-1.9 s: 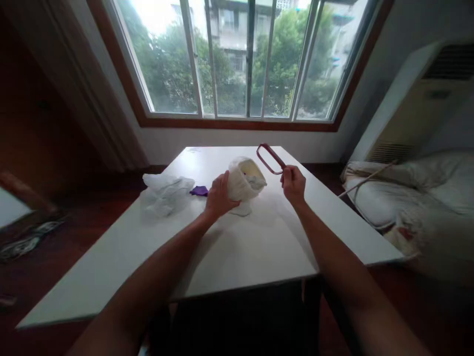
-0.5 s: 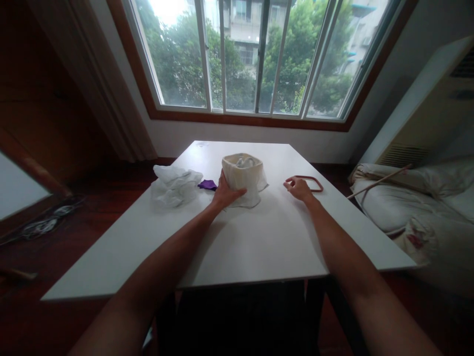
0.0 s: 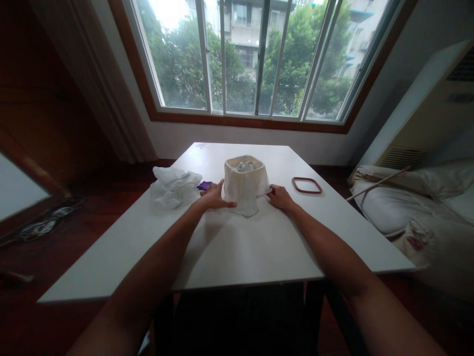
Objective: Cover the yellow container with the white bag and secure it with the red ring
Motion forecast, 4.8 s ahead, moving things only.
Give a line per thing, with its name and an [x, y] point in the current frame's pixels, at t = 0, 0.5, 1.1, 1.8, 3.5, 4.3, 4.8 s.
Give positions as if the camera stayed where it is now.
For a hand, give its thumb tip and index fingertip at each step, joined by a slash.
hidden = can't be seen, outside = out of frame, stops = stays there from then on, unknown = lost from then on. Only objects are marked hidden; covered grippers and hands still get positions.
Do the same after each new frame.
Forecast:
white plastic bag: [245, 183] [246, 178] [246, 173] [248, 170] [244, 180] [263, 180] [269, 189]
left hand: [236, 205]/[224, 181] [221, 189]/[217, 192] [233, 178]/[235, 166] [244, 188]/[246, 186] unknown
right hand: [267, 192]/[268, 194] [279, 181]/[279, 172] [258, 195]/[259, 173] [256, 194]/[257, 173] [255, 193]/[255, 198] [290, 180]/[290, 185] [264, 189]/[266, 177]

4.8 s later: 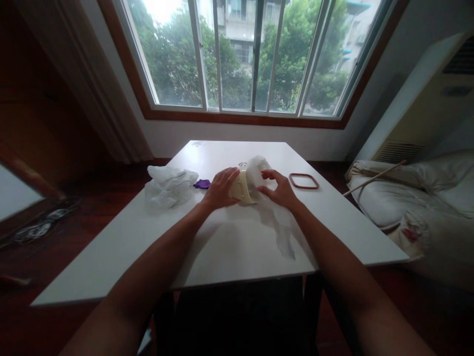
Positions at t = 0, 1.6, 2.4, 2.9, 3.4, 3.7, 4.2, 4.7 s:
yellow plastic container: [240, 187] [247, 189] [223, 172] [230, 174] [239, 178] [228, 172] [223, 170] [224, 171]
white plastic bag: [265, 186] [272, 196] [254, 181] [261, 177] [268, 187] [263, 180] [259, 182] [256, 177]
left hand: [241, 199]/[239, 171] [243, 200]/[245, 176] [233, 186]/[210, 165] unknown
right hand: [260, 186]/[262, 174] [269, 180]/[272, 165] [272, 185]/[275, 187] [274, 184]/[282, 167] [282, 182]/[278, 181] [287, 172]/[286, 170] [281, 170]/[280, 174] [268, 182]/[271, 188]

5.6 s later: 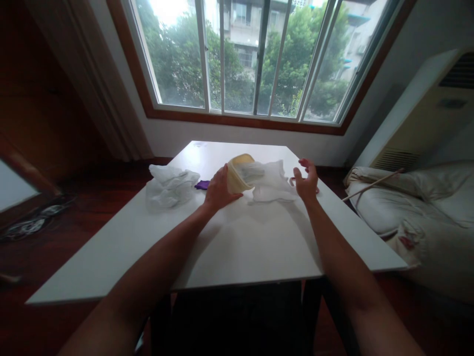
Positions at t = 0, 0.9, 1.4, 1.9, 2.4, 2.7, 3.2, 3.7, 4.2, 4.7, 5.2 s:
yellow plastic container: [238, 175] [248, 182] [231, 173] [229, 173] [227, 173] stops
white plastic bag: [270, 181] [268, 183] [262, 171] [262, 162] [266, 173] [268, 179] [269, 200] [274, 184] [267, 193] [261, 192] [259, 192]
left hand: [242, 195]/[227, 165] [244, 198]/[240, 169] [238, 192]/[219, 162] [237, 190]/[214, 163] [236, 188]/[211, 164] [234, 187]/[207, 165] [230, 181]/[205, 157] [264, 210]/[261, 190] [262, 212]/[258, 191] [242, 197]/[247, 193] [239, 193]/[244, 184]
right hand: [296, 170]/[303, 159] [280, 189]/[277, 188] [280, 185]/[279, 187] [293, 177]/[290, 178] unknown

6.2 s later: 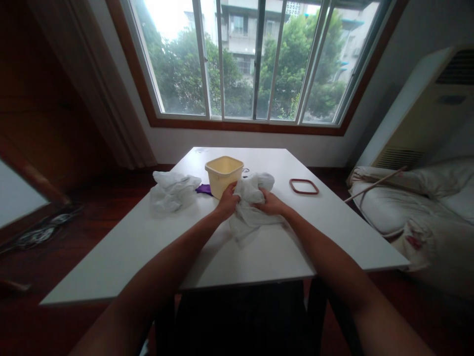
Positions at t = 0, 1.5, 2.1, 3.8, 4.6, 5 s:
right hand: [253, 205]/[253, 191] [278, 180]/[280, 192] [257, 199]/[259, 200] [246, 213]/[248, 214] [253, 201]/[252, 198] [256, 198]/[256, 199]

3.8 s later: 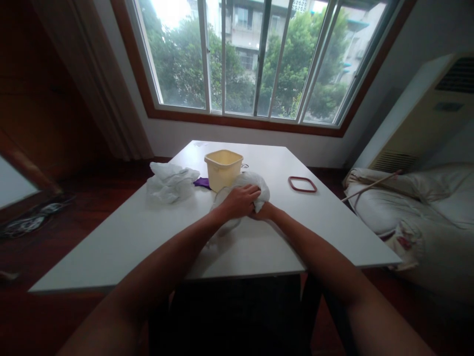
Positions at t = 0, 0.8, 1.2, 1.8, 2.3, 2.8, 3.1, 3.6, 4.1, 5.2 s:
left hand: [252, 203]/[257, 200] [246, 202]/[249, 198] [248, 197]/[253, 184] [248, 197]/[251, 194] [247, 197]/[248, 193] [250, 194]/[248, 195] [252, 197]/[252, 188] [255, 198]/[258, 196] [250, 187]/[248, 178] [248, 190]/[249, 185]
right hand: [245, 209]/[246, 209] [252, 196]/[251, 193] [255, 193]/[255, 195] [262, 179]/[263, 191] [252, 200]/[255, 187] [253, 197]/[254, 189] [256, 196]/[256, 191] [255, 195]/[259, 190] [253, 194]/[255, 184] [262, 183]/[264, 187]

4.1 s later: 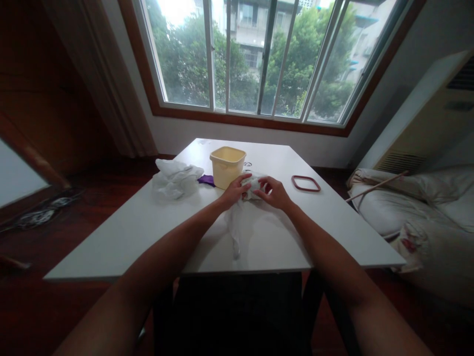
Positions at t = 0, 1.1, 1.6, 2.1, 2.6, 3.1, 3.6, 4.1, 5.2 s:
yellow plastic container: [227, 167] [227, 167] [227, 167] [227, 167] [227, 167] [227, 167] [227, 167] [227, 167] [252, 171]
white plastic bag: [253, 187] [255, 187] [257, 180] [261, 185] [256, 186] [280, 178] [307, 181] stops
left hand: [253, 184]/[252, 176] [251, 187]/[253, 182] [241, 179]/[240, 182] [251, 184]/[254, 176] [253, 190]/[260, 183] [248, 184]/[252, 181] [228, 171]/[215, 152] [228, 178]/[207, 160] [244, 189]/[241, 174]
right hand: [256, 191]/[259, 182] [265, 181]/[267, 184] [283, 175]/[285, 179] [272, 177]/[272, 179] [252, 201]/[255, 178] [289, 175]/[289, 173] [300, 182]/[303, 178] [269, 183]/[271, 173] [259, 196]/[263, 176]

